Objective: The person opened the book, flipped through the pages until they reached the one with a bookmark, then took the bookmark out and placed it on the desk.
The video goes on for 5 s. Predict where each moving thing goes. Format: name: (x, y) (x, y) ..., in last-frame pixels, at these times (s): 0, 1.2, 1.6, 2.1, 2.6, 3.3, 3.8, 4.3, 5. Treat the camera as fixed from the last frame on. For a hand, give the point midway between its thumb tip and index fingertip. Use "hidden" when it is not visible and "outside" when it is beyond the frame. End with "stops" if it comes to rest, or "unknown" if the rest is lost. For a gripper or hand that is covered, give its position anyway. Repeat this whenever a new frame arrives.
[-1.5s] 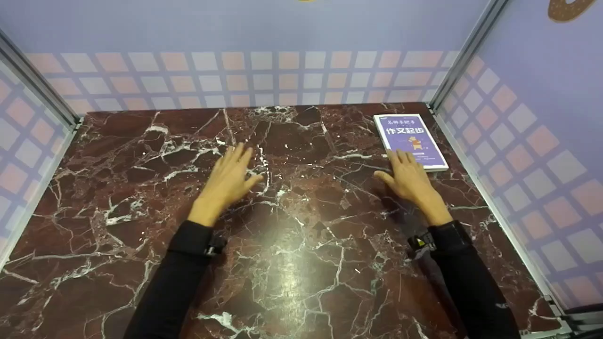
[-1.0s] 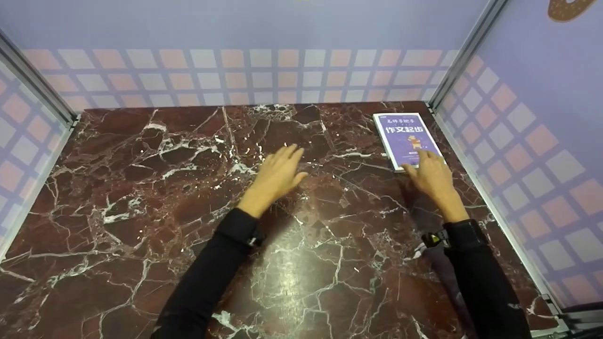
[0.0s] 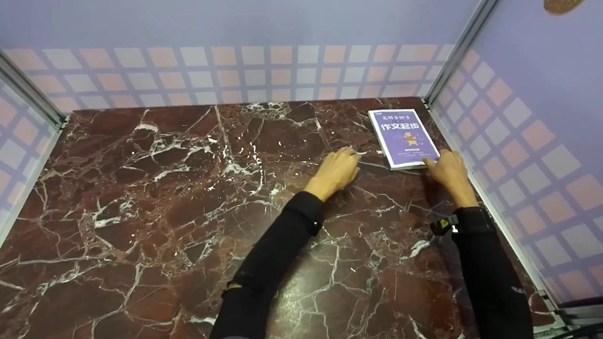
purple paperback book: (404, 137) (403, 138) (395, 142) (385, 148) (373, 152) (357, 158) (346, 163) (333, 169) (317, 176)
left hand: (355, 159) (377, 170) (371, 170) (363, 172) (352, 174) (338, 183) (327, 191) (315, 200) (298, 209)
right hand: (427, 156) (422, 161) (414, 165) (402, 171) (393, 175) (377, 180) (368, 185) (355, 193) (341, 201)

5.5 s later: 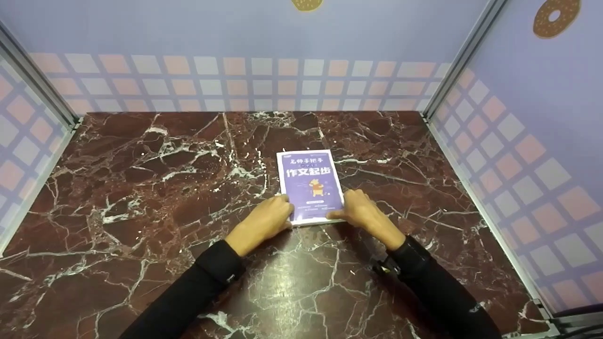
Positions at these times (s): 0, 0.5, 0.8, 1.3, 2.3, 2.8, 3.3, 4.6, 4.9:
purple paperback book: (310, 186) (304, 190) (302, 192) (297, 196) stops
left hand: (288, 217) (280, 221) (277, 224) (270, 229) (269, 229) (271, 228) (276, 217) (301, 197) (302, 191)
right hand: (331, 212) (326, 216) (324, 218) (319, 224) (319, 226) (317, 224) (318, 217) (310, 205) (305, 200)

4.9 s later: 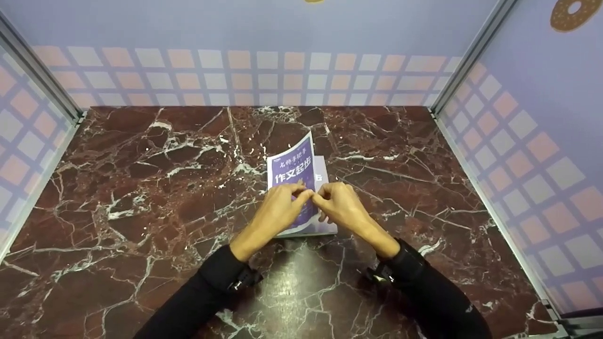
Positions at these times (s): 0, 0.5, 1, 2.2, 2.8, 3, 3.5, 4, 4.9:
purple paperback book: (300, 193) (299, 194) (297, 194) (285, 193) (276, 194) stops
left hand: (308, 189) (300, 177) (293, 176) (235, 190) (222, 190) (220, 190) (223, 204) (226, 210) (227, 216)
right hand: (311, 198) (299, 190) (285, 191) (286, 211) (296, 214) (294, 216) (272, 228) (260, 234) (260, 233)

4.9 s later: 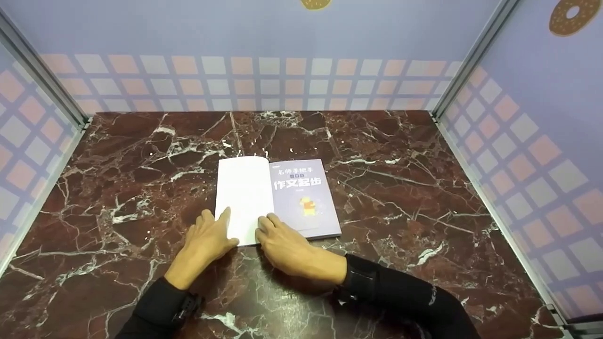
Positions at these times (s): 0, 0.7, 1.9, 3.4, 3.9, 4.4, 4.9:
left hand: (229, 220) (241, 225) (244, 225) stops
right hand: (262, 236) (258, 239) (306, 223) (316, 223) (316, 215) (317, 199) (317, 190)

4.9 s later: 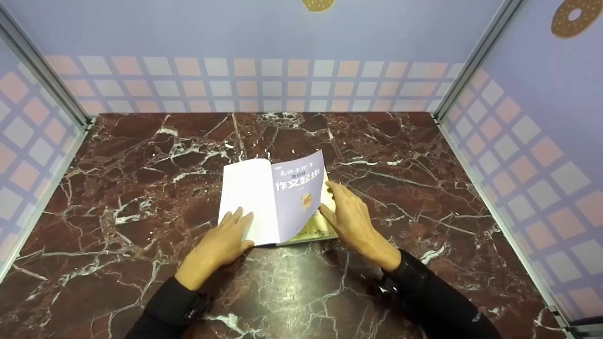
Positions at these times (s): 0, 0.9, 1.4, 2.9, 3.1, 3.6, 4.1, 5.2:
left hand: (248, 223) (248, 218) (245, 215) (224, 212) (218, 206) (222, 200) (248, 220) (250, 227)
right hand: (320, 191) (302, 205) (279, 203) (264, 220) (264, 222) (261, 227) (260, 229) (261, 234)

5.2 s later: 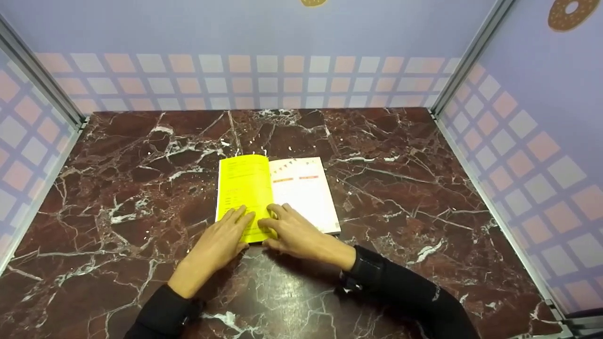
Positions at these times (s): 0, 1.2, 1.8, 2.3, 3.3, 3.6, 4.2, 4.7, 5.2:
right hand: (258, 232) (304, 209) (323, 217) (323, 221) (324, 223) (324, 222) (325, 218) (324, 215) (328, 201)

